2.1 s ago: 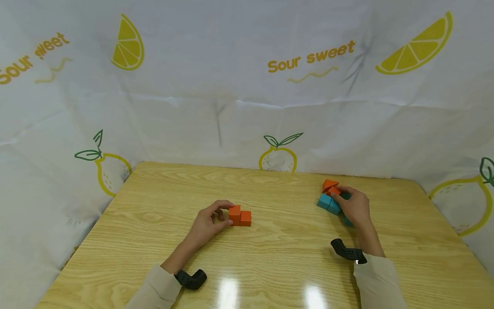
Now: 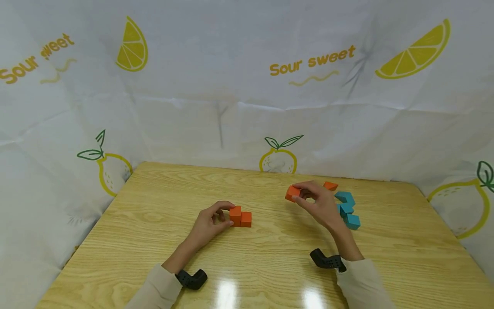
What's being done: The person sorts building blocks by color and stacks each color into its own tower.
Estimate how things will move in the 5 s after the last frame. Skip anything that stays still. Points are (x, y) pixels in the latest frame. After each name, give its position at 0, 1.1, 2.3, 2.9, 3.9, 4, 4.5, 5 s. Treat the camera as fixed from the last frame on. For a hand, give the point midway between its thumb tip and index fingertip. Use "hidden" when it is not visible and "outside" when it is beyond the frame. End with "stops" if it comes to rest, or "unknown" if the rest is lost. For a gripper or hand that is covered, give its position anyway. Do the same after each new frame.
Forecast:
orange building block: (293, 194) (253, 209) (246, 213) stops
right hand: (300, 194) (257, 210) (251, 213) (251, 213) (297, 184) (302, 184) (323, 180) (338, 182)

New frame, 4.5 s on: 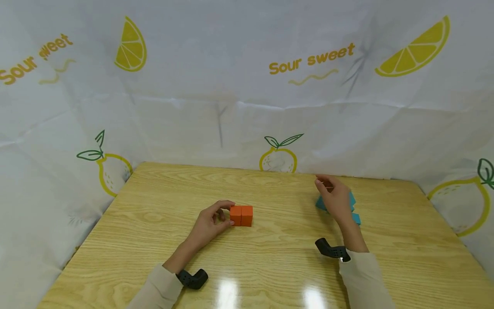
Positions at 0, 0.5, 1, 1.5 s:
right hand: (323, 179) (338, 180) (341, 183) (338, 185)

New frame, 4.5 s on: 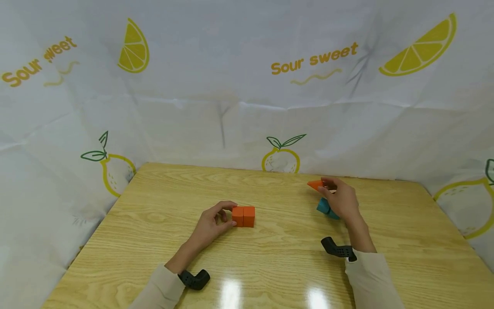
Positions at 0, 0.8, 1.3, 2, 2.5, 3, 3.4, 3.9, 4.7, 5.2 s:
orange roof-shaped block: (316, 185) (292, 183) (276, 187) (254, 201) (245, 207) stops
right hand: (328, 184) (302, 183) (286, 187) (262, 201) (253, 208) (250, 211) (250, 211) (249, 210) (249, 210) (270, 210)

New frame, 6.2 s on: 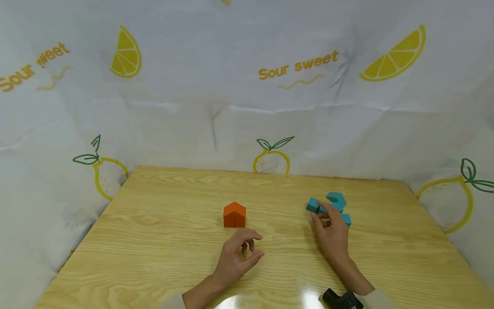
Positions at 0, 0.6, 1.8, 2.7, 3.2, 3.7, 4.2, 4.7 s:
teal cube block: (313, 205) (314, 205) (294, 216) (285, 219) (278, 220) (271, 219) stops
left hand: (268, 248) (290, 246) (296, 229) (288, 220) (280, 221) (273, 220) stops
right hand: (322, 210) (322, 207) (303, 216) (294, 220) (286, 222) (279, 221) stops

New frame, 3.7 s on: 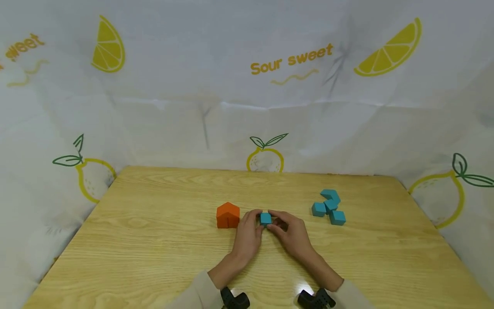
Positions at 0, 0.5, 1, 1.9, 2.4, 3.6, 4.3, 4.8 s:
right hand: (274, 220) (274, 220) (275, 221) (293, 216) (326, 215) (349, 218) stops

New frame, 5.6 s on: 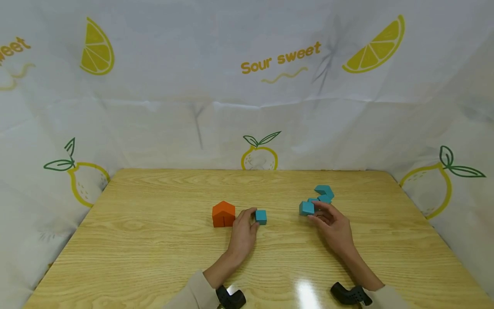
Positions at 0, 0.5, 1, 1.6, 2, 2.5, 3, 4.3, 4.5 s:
teal cube block: (307, 209) (288, 210) (276, 214) (273, 214) stops
right hand: (319, 211) (298, 213) (286, 215) (282, 216) (280, 217) (280, 217) (280, 215) (323, 206) (322, 205)

